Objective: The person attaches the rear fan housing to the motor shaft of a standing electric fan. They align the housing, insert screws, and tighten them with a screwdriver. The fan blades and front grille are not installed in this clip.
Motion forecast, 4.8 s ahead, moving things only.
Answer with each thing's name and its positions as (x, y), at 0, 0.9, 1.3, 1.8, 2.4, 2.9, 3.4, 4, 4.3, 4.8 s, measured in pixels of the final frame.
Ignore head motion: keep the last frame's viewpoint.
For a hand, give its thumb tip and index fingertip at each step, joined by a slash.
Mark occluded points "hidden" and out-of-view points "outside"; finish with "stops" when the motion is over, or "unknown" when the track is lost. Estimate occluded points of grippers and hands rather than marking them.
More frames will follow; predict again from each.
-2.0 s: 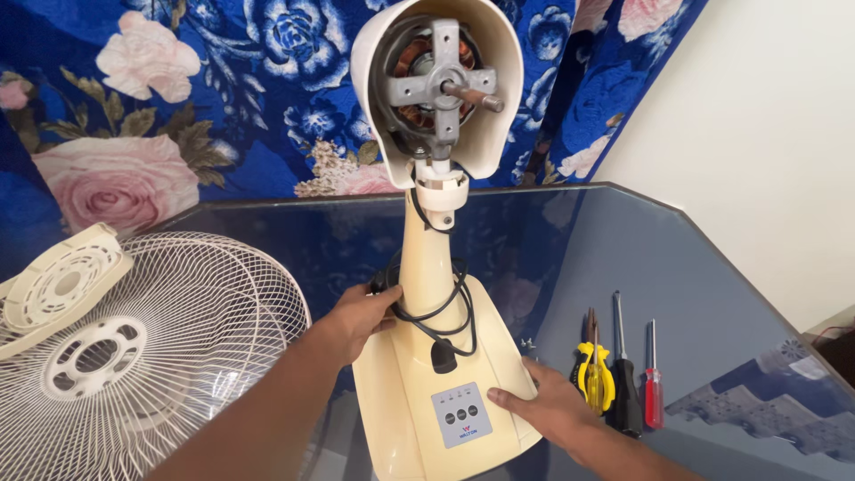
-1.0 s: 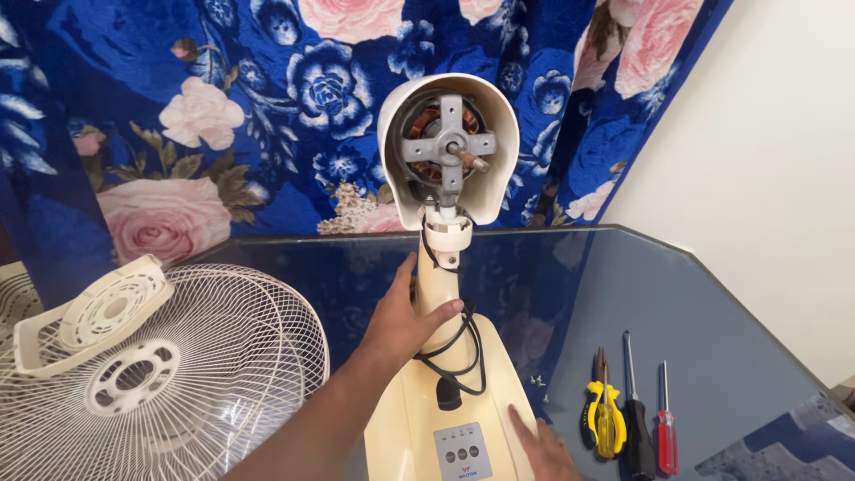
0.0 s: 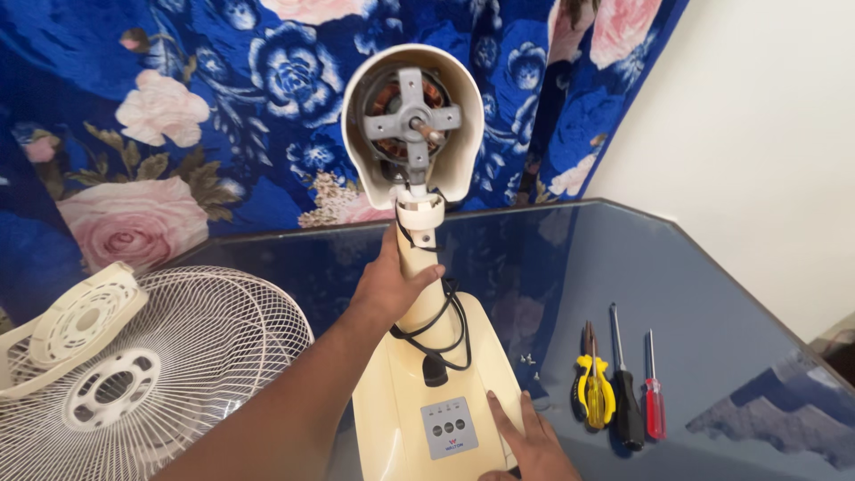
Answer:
cream electric fan body with motor: (421, 262) (418, 289) stops
round cream fan housing with handle: (80, 322) (80, 322) (80, 322) (80, 322) (321, 276) (320, 251) (331, 244) (398, 145) (463, 111) (462, 120)
left hand: (440, 272)/(399, 219) (318, 356)/(267, 317) (282, 379)/(225, 349) (296, 343)/(247, 323) (283, 308)/(239, 311) (270, 217)/(269, 223) (233, 221)/(257, 204) (315, 152)/(275, 88) (391, 112)/(353, 48) (401, 124)/(368, 75)
right hand: (481, 477)/(494, 400) (402, 308)/(398, 281) (390, 284)/(374, 275) (399, 262)/(390, 257) (367, 302)/(349, 260) (353, 276)/(352, 253) (367, 234)/(358, 206) (478, 143)/(487, 78) (541, 109)/(537, 58) (523, 119)/(520, 78)

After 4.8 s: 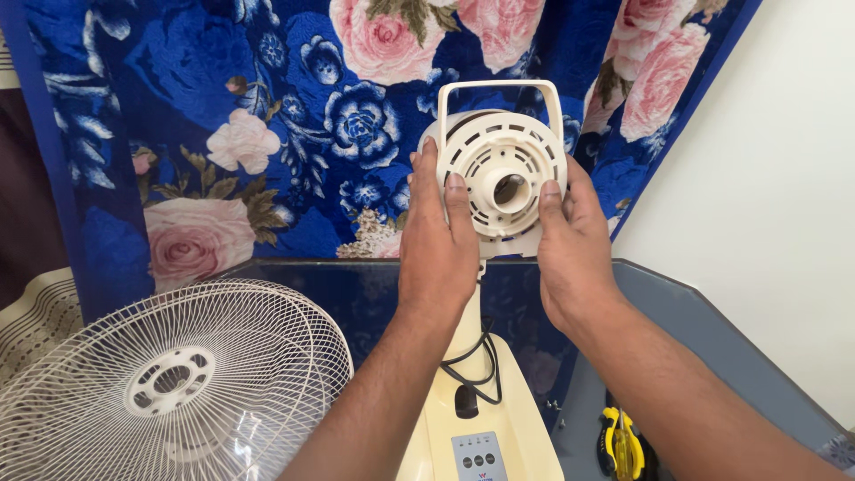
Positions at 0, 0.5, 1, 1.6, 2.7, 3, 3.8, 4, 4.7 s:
round cream fan housing with handle: (504, 183) (502, 174) (507, 168) (513, 169) (507, 170) (508, 170) (511, 167) (509, 164) (521, 158)
left hand: (453, 181)/(428, 141) (449, 169)/(427, 133) (456, 169)/(428, 134) (452, 170)/(425, 144) (456, 174)/(425, 150) (480, 201)/(425, 146) (486, 218)/(431, 133) (482, 211)/(437, 131) (482, 199)/(418, 148)
right hand: (549, 185)/(547, 153) (542, 178)/(544, 144) (538, 173)/(538, 143) (569, 158)/(515, 155) (565, 156)/(511, 151) (562, 152)/(505, 148) (556, 156)/(507, 155) (535, 162)/(511, 151) (528, 146)/(512, 141)

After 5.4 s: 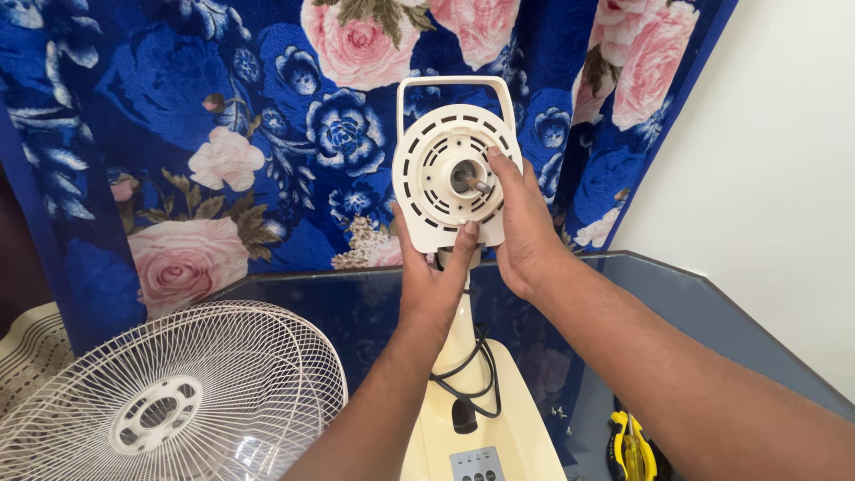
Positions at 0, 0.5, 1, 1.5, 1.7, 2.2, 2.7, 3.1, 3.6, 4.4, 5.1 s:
small silver screw: hidden hidden hidden hidden hidden hidden (562, 333) (509, 131) (469, 138) (466, 136) (458, 138)
right hand: (497, 151)/(485, 144) (619, 228)/(594, 231) (620, 402)/(624, 400) (555, 422)/(540, 395) (560, 424)/(543, 405) (552, 414)/(554, 408) (555, 335)/(559, 331) (517, 145)/(525, 122) (476, 147)/(473, 135) (471, 142)/(471, 133) (468, 145)/(466, 136)

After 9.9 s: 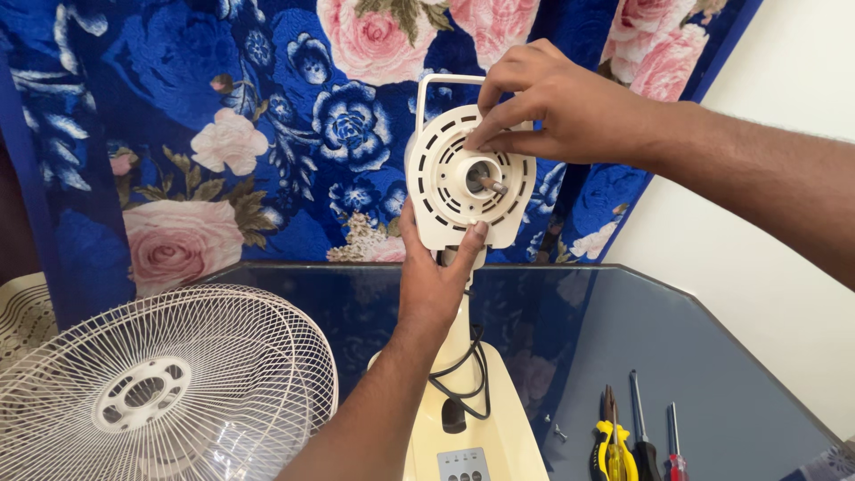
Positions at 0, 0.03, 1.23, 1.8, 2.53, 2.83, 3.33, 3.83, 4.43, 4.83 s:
right hand: (492, 161)/(473, 152) (492, 161)/(474, 151) (493, 158)/(473, 151) (488, 156)/(480, 140) (493, 156)/(473, 151) (491, 155)/(479, 146) (484, 157)/(475, 143) (501, 154)/(484, 139) (491, 157)/(478, 147) (484, 156)/(484, 135)

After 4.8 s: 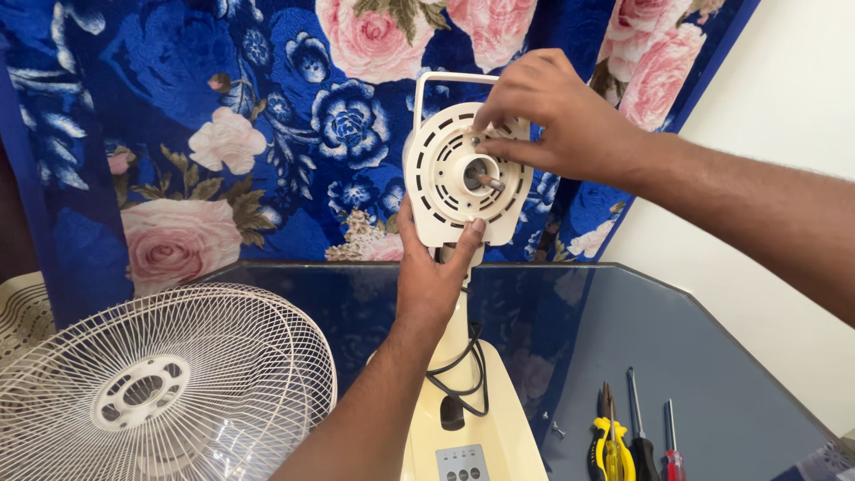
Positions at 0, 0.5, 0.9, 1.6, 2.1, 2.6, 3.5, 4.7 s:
left hand: (479, 226)/(413, 190) (478, 225)/(412, 192) (479, 225)/(416, 191) (480, 229)/(416, 191) (474, 228)/(424, 199) (441, 214)/(423, 189) stops
right hand: (484, 154)/(484, 133) (496, 155)/(475, 145) (489, 156)/(482, 140) (490, 154)/(481, 137) (493, 154)/(471, 146) (486, 150)/(468, 140) (495, 146)/(474, 138) (551, 186)/(559, 160)

